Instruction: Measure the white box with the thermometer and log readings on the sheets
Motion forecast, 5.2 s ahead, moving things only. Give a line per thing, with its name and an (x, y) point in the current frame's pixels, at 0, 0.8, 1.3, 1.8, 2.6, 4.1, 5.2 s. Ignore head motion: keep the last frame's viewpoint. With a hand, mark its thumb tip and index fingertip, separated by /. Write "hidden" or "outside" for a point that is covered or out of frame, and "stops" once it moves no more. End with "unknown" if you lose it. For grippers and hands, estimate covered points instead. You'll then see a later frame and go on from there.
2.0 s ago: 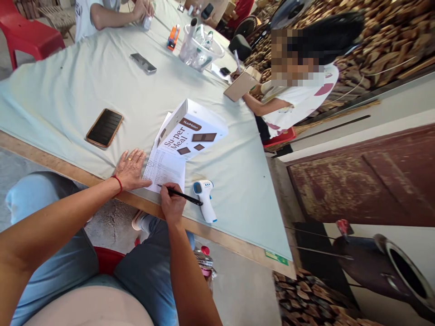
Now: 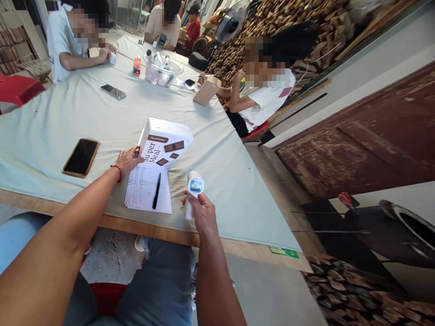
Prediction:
black pen: (157, 191) (157, 191) (157, 191) (157, 191) (157, 191) (167, 207) (163, 213)
white and blue infrared thermometer: (194, 191) (167, 163) (169, 162) (187, 178) (194, 199) (193, 207) (193, 207)
left hand: (141, 159)/(142, 149) (142, 151)/(141, 148) (141, 152)/(141, 148) (141, 152)/(140, 149) (139, 153)/(141, 154) (135, 203)/(132, 183) (136, 203)/(133, 183)
right hand: (187, 193)/(184, 194) (165, 164)/(162, 170) (165, 163)/(161, 168) (180, 179)/(179, 186) (191, 205)/(195, 199) (151, 205)/(150, 207) (146, 207)/(147, 211)

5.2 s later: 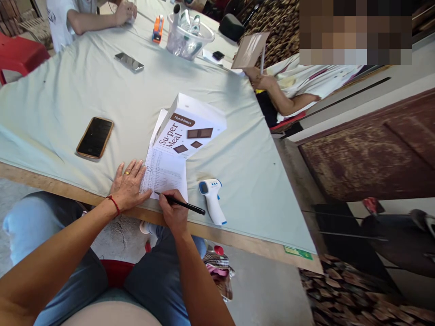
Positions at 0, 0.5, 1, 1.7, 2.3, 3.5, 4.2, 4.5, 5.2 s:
black pen: (181, 203) (182, 203) (184, 203) (183, 203) (184, 204) (182, 180) stops
white and blue infrared thermometer: (212, 198) (212, 198) (212, 198) (212, 198) (212, 198) (212, 150) (207, 134) (206, 134) (228, 218)
white Super Meal box: (189, 128) (189, 128) (189, 128) (189, 128) (189, 128) hidden (193, 118) (192, 118) (194, 123)
right hand: (161, 195)/(162, 198) (162, 195)/(162, 199) (164, 195)/(164, 198) (163, 195)/(163, 198) (165, 195)/(165, 199) (201, 154)/(195, 159) (195, 139)/(187, 148) (194, 138)/(186, 146) (217, 219)/(210, 215)

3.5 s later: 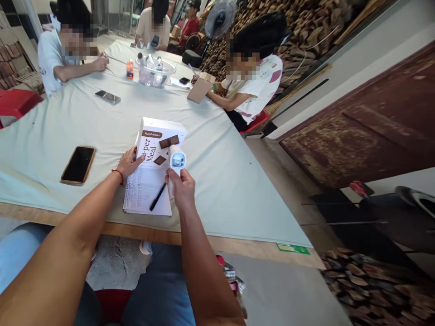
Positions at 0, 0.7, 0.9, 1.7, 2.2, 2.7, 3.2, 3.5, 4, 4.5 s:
black pen: (158, 197) (158, 197) (158, 197) (158, 197) (158, 197) (157, 197) (170, 213) (158, 217) stops
white and blue infrared thermometer: (175, 166) (170, 153) (169, 153) (203, 226) (199, 200) (197, 209) stops
right hand: (171, 170)/(169, 174) (165, 157)/(163, 166) (163, 157)/(161, 164) (195, 229)/(193, 226) (193, 209)/(201, 202) (169, 189)/(162, 184) (161, 206)/(162, 206) (145, 210)/(147, 211) stops

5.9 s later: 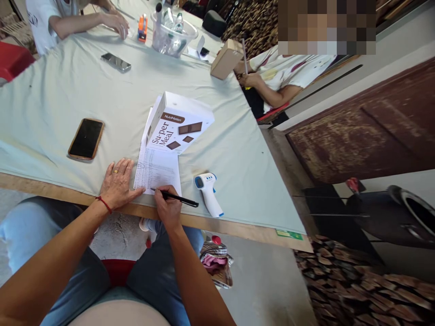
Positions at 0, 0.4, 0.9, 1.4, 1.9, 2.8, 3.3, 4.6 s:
black pen: (175, 197) (176, 197) (183, 197) (165, 176) stops
white and blue infrared thermometer: (208, 192) (208, 192) (208, 192) (205, 180) (197, 166) (193, 123) (192, 122) (200, 180)
left hand: (142, 188)/(133, 162) (142, 188)/(133, 162) (141, 188)/(133, 162) (143, 158)/(136, 138) unknown
right hand: (157, 191)/(157, 192) (158, 191)/(158, 192) (174, 183)/(169, 178) (194, 183)/(199, 172) (191, 169)/(187, 172) (185, 126)/(180, 136) (185, 122)/(179, 132) (194, 185)/(198, 182)

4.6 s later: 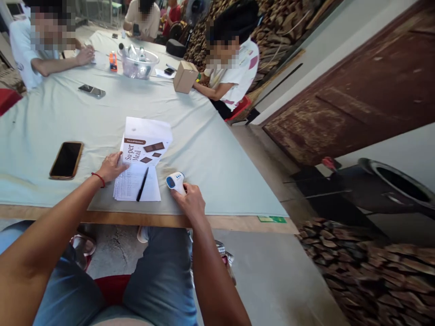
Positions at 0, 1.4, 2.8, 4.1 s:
black pen: (142, 185) (153, 205) stops
left hand: (128, 166)/(125, 155) (125, 198)/(122, 180) stops
right hand: (174, 190)/(178, 186) (134, 200)/(135, 204) (135, 201)/(136, 205) (139, 200)/(140, 204)

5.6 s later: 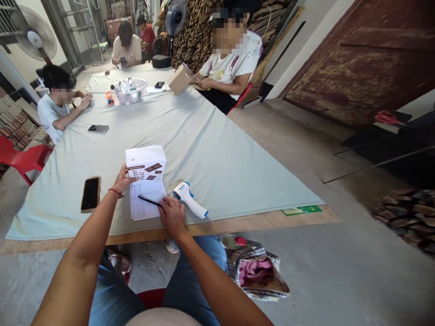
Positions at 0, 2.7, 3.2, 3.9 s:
black pen: (152, 202) (181, 203) (188, 218) (155, 213)
white Super Meal box: (145, 164) (109, 168) stops
white paper log sheets: (147, 190) (148, 196) (148, 210) (148, 212)
left hand: (139, 178)/(134, 167) (133, 186)/(129, 184) (132, 201)/(131, 206) (125, 187)/(93, 170)
right hand: (160, 207)/(157, 204) (179, 212)/(174, 214) (170, 204)/(169, 204) (147, 208)/(145, 206)

